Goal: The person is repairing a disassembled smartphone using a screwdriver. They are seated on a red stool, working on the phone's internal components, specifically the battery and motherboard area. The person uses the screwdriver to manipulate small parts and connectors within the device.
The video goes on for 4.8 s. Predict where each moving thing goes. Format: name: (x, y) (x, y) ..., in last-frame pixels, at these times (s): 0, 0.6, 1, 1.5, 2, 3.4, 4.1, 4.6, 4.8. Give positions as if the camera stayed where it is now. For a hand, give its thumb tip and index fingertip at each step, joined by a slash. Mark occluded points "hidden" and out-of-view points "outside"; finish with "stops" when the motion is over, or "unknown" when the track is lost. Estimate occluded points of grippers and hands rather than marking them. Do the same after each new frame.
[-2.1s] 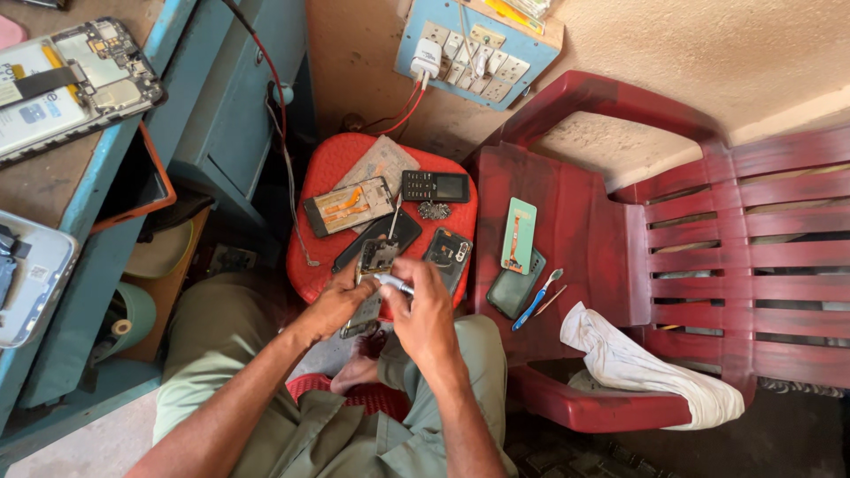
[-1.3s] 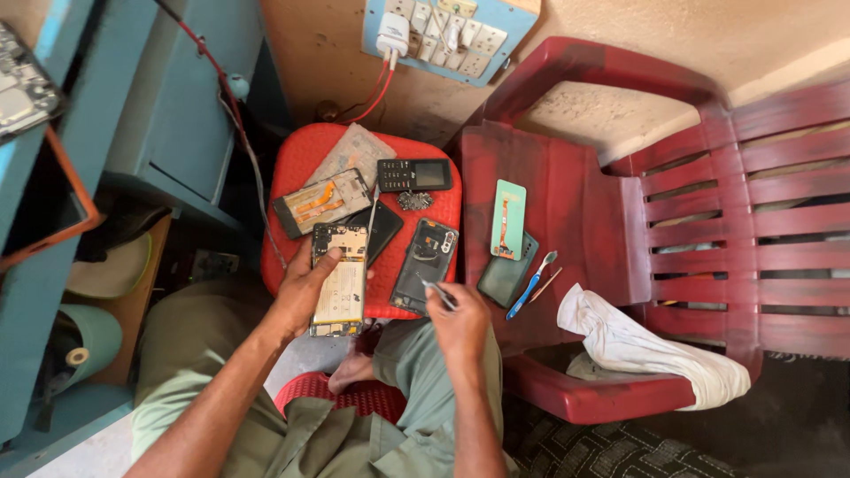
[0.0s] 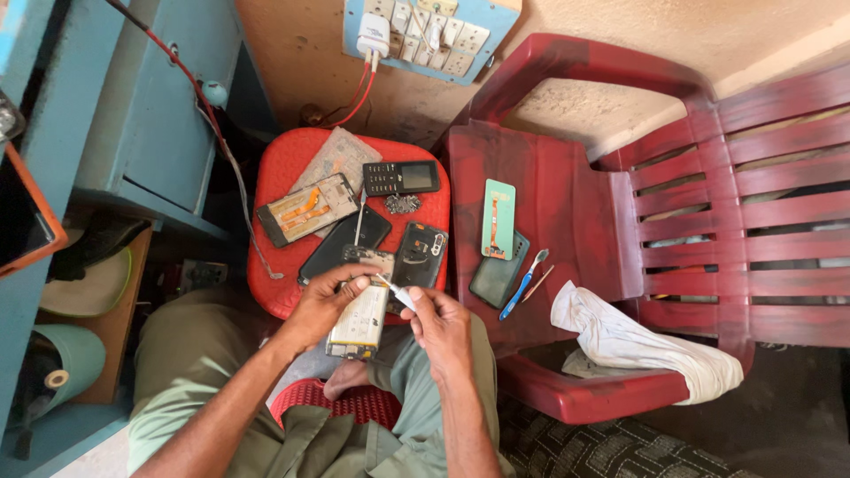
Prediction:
opened smartphone with exposed white battery: (361, 304) (360, 303) (361, 304) (361, 303) (359, 300) (396, 263) (365, 246) stops
small silver precision screwdriver: (402, 296) (396, 295) (397, 296) (397, 294) (401, 285) (446, 239) (386, 196) (379, 193) (377, 193)
left hand: (364, 282)/(379, 273) (362, 277)/(375, 280) (363, 276)/(375, 282) (363, 275)/(375, 281) (362, 273)/(375, 274) (405, 230)/(418, 201) (373, 215)/(380, 185) stops
right hand: (415, 292)/(405, 293) (405, 292)/(401, 291) (404, 295)/(405, 287) (403, 294)/(405, 285) (409, 288)/(412, 278) (441, 242)/(449, 229) (389, 205)/(393, 190) (382, 201)/(386, 187) (380, 202)/(384, 187)

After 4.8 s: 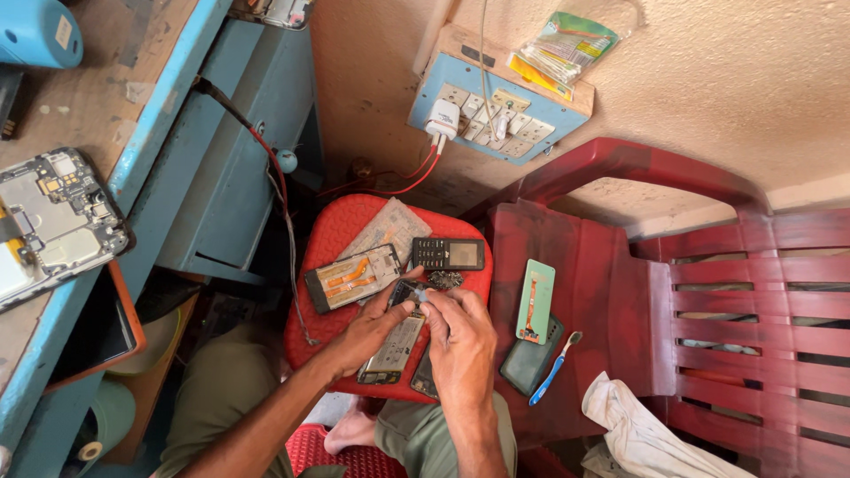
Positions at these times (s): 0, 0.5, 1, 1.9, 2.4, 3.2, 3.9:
small silver precision screwdriver: (424, 296) (435, 300) (427, 303) (480, 360) (471, 377) (469, 376) (474, 363)
left hand: (412, 304)/(421, 273) (412, 303)/(418, 272) (412, 308)/(418, 277) (389, 289)/(396, 277) (396, 295)/(385, 251) (398, 298)/(411, 285) (418, 327)/(425, 315)
right hand: (425, 305)/(431, 290) (436, 310)/(452, 289) (434, 296)/(441, 290) (484, 362)/(485, 352) (467, 374)/(474, 365) (463, 369)/(468, 361) (477, 367)/(478, 357)

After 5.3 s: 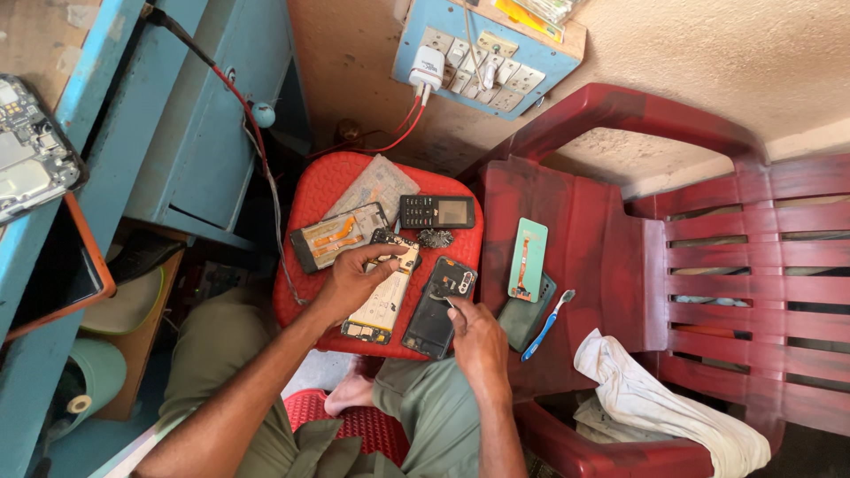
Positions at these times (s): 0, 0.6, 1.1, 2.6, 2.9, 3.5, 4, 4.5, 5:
opened smartphone with exposed white battery: (381, 288) (381, 292) (385, 294) (397, 306) stops
small silver precision screwdriver: (453, 307) (448, 303) (467, 293) (439, 303) (439, 303) (448, 331) (447, 310) stops
left hand: (397, 265)/(406, 252) (401, 268)/(408, 257) (405, 269)/(412, 264) (410, 284)/(418, 286) (410, 285)/(415, 285) (407, 277)/(417, 279) stops
right hand: (453, 312)/(453, 301) (442, 299)/(445, 296) (453, 287)/(453, 277) (420, 291)/(421, 272) (418, 294)/(426, 275) (444, 311)/(443, 300) (436, 315)/(445, 299) (435, 302)/(444, 293) (438, 300)/(446, 291)

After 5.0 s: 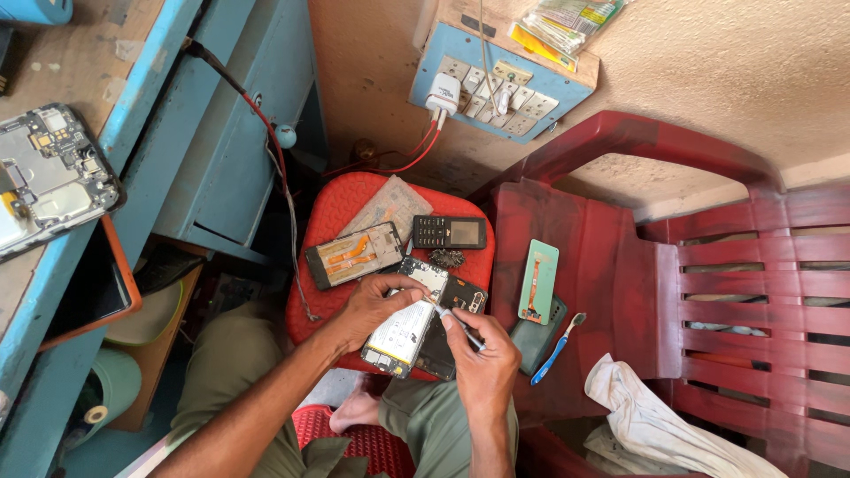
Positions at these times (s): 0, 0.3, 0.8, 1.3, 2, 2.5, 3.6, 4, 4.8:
small silver precision screwdriver: (456, 324) (475, 316) (474, 305) (473, 303) (472, 302) (459, 296) (459, 292) (457, 287) (460, 297)
right hand: (448, 319)/(457, 311) (468, 311)/(478, 306) (465, 298)/(476, 294) (465, 295)/(475, 291) (465, 293)/(475, 291) (458, 295)/(467, 296) (456, 288)/(468, 291) (457, 285)/(465, 286) (451, 295)/(469, 277)

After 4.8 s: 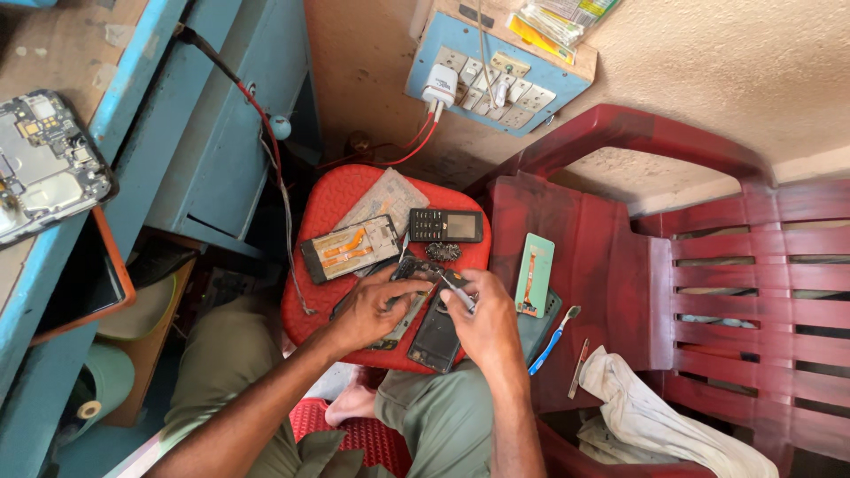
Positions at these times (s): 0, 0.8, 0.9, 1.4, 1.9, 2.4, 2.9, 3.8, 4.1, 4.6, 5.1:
small silver precision screwdriver: (457, 292) (459, 293) (462, 292) (461, 334) (464, 321) (442, 308) (446, 300) (449, 313) (449, 313) (449, 313) (458, 293)
left hand: (409, 299)/(432, 282) (409, 301)/(432, 284) (409, 292)/(426, 277) (406, 278)/(416, 268) (412, 287)/(416, 251) (417, 287)/(425, 285) (407, 279)/(414, 282) (413, 278)/(423, 283) (414, 280)/(422, 286) (416, 286)/(420, 289) (418, 297)/(426, 288)
right hand: (448, 290)/(466, 272) (454, 286)/(462, 283) (461, 288)/(463, 290) (449, 331)/(457, 325) (461, 319)/(462, 311) (450, 303)/(444, 306) (442, 310)/(443, 293) (439, 310)/(448, 298) (439, 311)/(448, 298) (444, 310)/(451, 301) (456, 293)/(466, 285)

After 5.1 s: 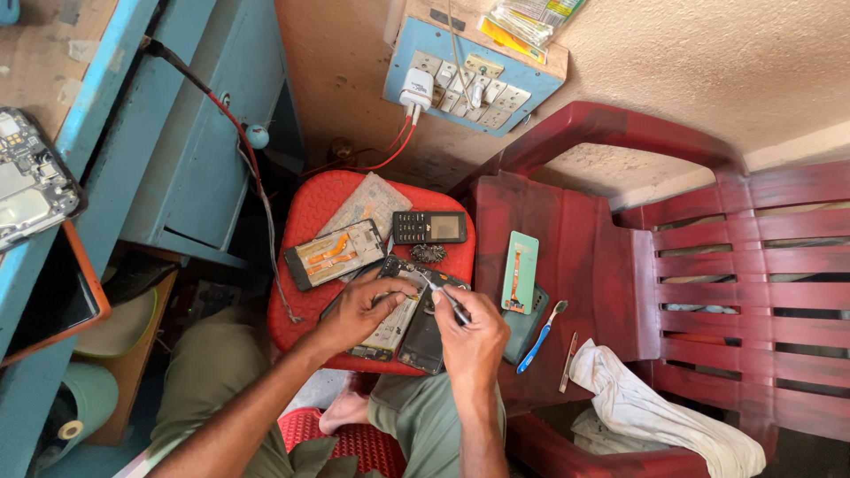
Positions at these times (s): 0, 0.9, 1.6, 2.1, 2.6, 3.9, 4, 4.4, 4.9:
opened smartphone with exposed white battery: (392, 309) (387, 307) (386, 307) (387, 307) (386, 308) (382, 303) (382, 297) (377, 292) (383, 301)
small silver precision screwdriver: (442, 293) (433, 287) (437, 291) (435, 287) (434, 285) (458, 290) (462, 311) (454, 345) (457, 339)
left hand: (403, 300)/(411, 290) (396, 303)/(414, 291) (390, 309)/(417, 290) (391, 309)/(416, 291) (390, 311)/(416, 292) (397, 287)/(406, 274) (394, 288)/(400, 267) (390, 284)/(389, 275) (400, 293)/(406, 287)
right hand: (440, 294)/(449, 286) (433, 283)/(441, 284) (429, 288)/(451, 272) (429, 282)/(440, 279) (435, 278)/(440, 292) (458, 292)/(461, 285) (460, 312)/(464, 304) (444, 340)/(453, 332) (452, 336)/(456, 329)

